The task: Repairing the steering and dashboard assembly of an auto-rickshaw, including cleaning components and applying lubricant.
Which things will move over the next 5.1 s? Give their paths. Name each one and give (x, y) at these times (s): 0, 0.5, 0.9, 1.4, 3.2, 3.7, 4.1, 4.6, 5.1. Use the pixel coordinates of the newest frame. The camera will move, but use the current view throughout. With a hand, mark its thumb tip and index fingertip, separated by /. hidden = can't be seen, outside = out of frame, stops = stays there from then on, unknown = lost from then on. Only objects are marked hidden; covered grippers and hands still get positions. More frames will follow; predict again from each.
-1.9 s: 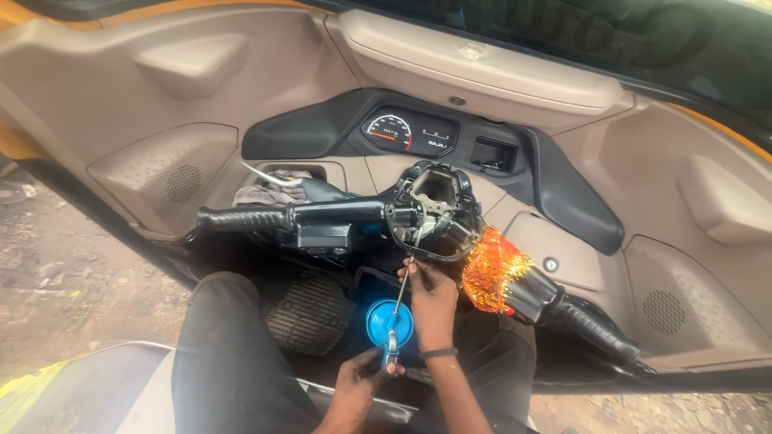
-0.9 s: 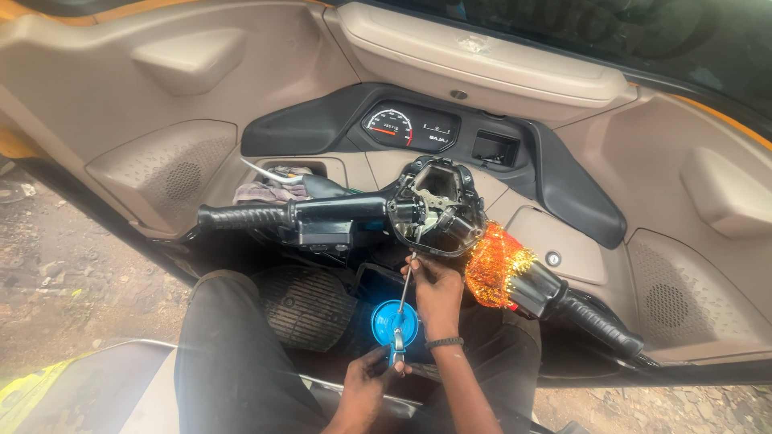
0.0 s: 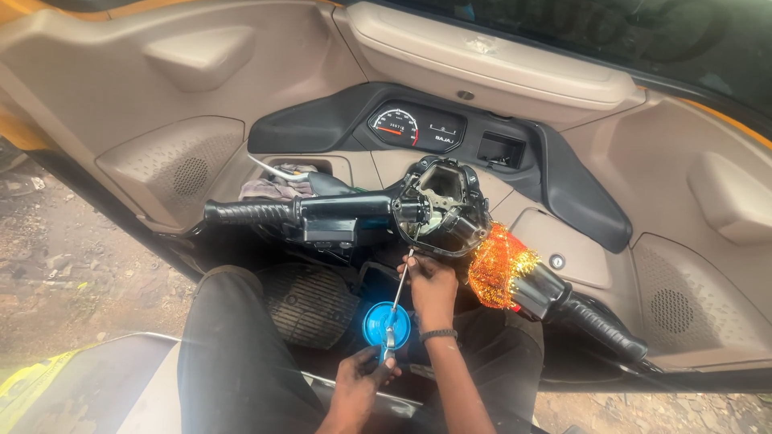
blue oil can with long spout: (387, 327) (379, 329) (376, 328) (375, 327) (400, 292) (409, 296) (408, 290) (410, 306) (411, 310)
right hand: (409, 259)/(405, 256) (408, 260)/(403, 258) (409, 261)/(403, 258) (410, 261)/(404, 259) (413, 240)/(410, 238) (420, 244)/(419, 240) (422, 238)/(422, 235) stops

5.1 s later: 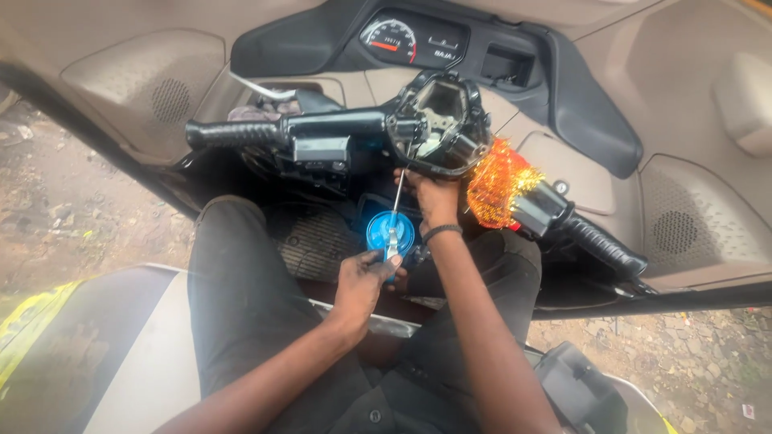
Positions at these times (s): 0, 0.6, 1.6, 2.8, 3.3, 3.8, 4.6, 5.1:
blue oil can with long spout: (391, 235) (392, 237) (393, 233) (390, 222) (384, 223) (382, 227) (377, 250) (373, 245)

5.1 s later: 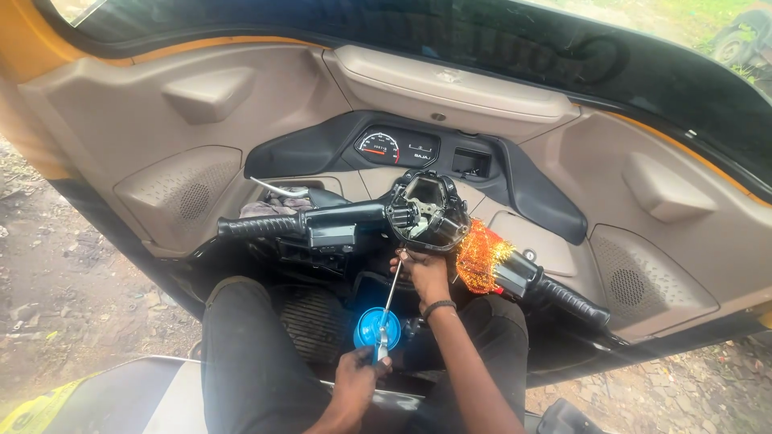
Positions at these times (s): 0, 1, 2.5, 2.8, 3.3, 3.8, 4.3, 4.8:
blue oil can with long spout: (379, 330) (388, 332) (402, 312) (406, 311) (414, 310) (436, 316) (440, 328) (581, 301)
left hand: (388, 359)/(389, 356) (401, 360)/(404, 363) (395, 313)/(395, 313) (408, 260)/(404, 256) (409, 268)/(406, 251) (426, 261)/(424, 260) (433, 273)/(434, 270) (529, 245)/(528, 241)
right hand: (402, 253)/(397, 252) (404, 253)/(399, 253) (407, 248)/(404, 249) (408, 249)/(411, 243) (420, 259)/(427, 252) (453, 310)/(451, 305) (460, 333)/(459, 314) (628, 260)/(618, 256)

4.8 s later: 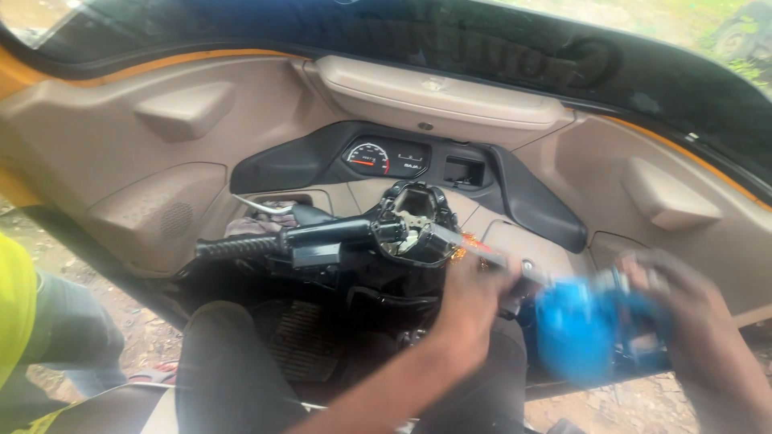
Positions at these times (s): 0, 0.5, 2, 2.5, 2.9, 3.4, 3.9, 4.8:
blue oil can with long spout: (579, 325) (538, 192) (497, 185) stops
left hand: (515, 268)/(516, 263) (436, 186)/(435, 188) (420, 220)/(425, 211) (418, 225)/(423, 215) (417, 225)/(423, 217) (422, 224)/(426, 217) (424, 232)/(427, 226) (428, 227)/(430, 220)
right hand: (629, 283)/(620, 277) (552, 157)/(551, 161) (508, 157)/(509, 160) (509, 148)/(506, 160) (508, 146)/(506, 155) (510, 151)/(509, 162) (496, 152)/(498, 161) (494, 144)/(494, 148)

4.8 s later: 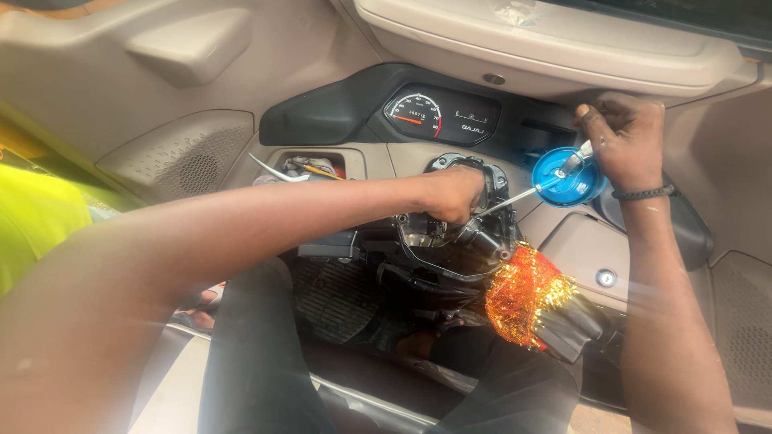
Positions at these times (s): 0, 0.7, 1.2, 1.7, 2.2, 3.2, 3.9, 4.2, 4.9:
blue oil can with long spout: (566, 176) (565, 178) (567, 179) (568, 180) (568, 181) (564, 176) (566, 180) (560, 177) (578, 193)
right hand: (582, 108)/(581, 114) (579, 105)/(577, 115) (581, 106)/(578, 113) (580, 110)/(579, 104) (580, 107)/(578, 100) (576, 115)/(579, 104) (577, 113)/(579, 106) (578, 112)/(581, 110) (697, 345)/(718, 321)

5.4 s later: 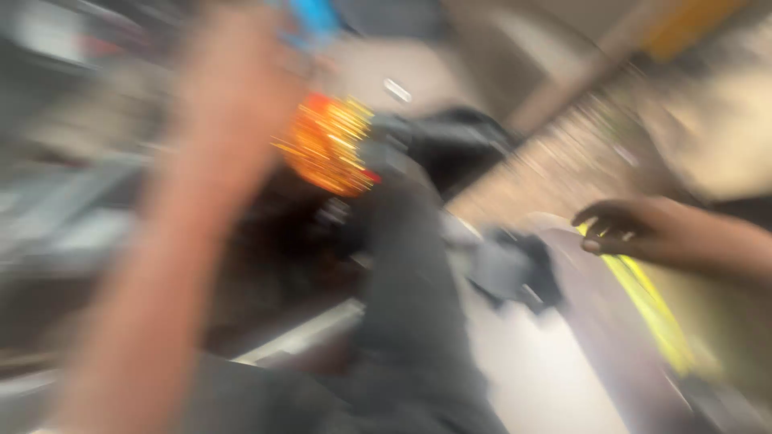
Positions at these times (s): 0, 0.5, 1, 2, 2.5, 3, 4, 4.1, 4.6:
silver clutch lever: (2, 192) (2, 192) (2, 192) (2, 192) (2, 192) (1, 189) outside outside (16, 192)
left hand: (304, 61)/(277, 31) (221, 191)/(206, 191) (232, 174)/(215, 167) (235, 182)/(214, 162) (222, 251)/(172, 219) (24, 157)/outside outside (2, 158)/(9, 192) (15, 174)/(6, 183)
right hand: (582, 251)/(580, 230) (277, 202)/(287, 191) (310, 147)/(315, 141) (294, 160)/(292, 138) (293, 163)/(299, 143) (287, 156)/(295, 144) (295, 153)/(293, 153) (301, 153)/(303, 157) (310, 161)/(314, 143)

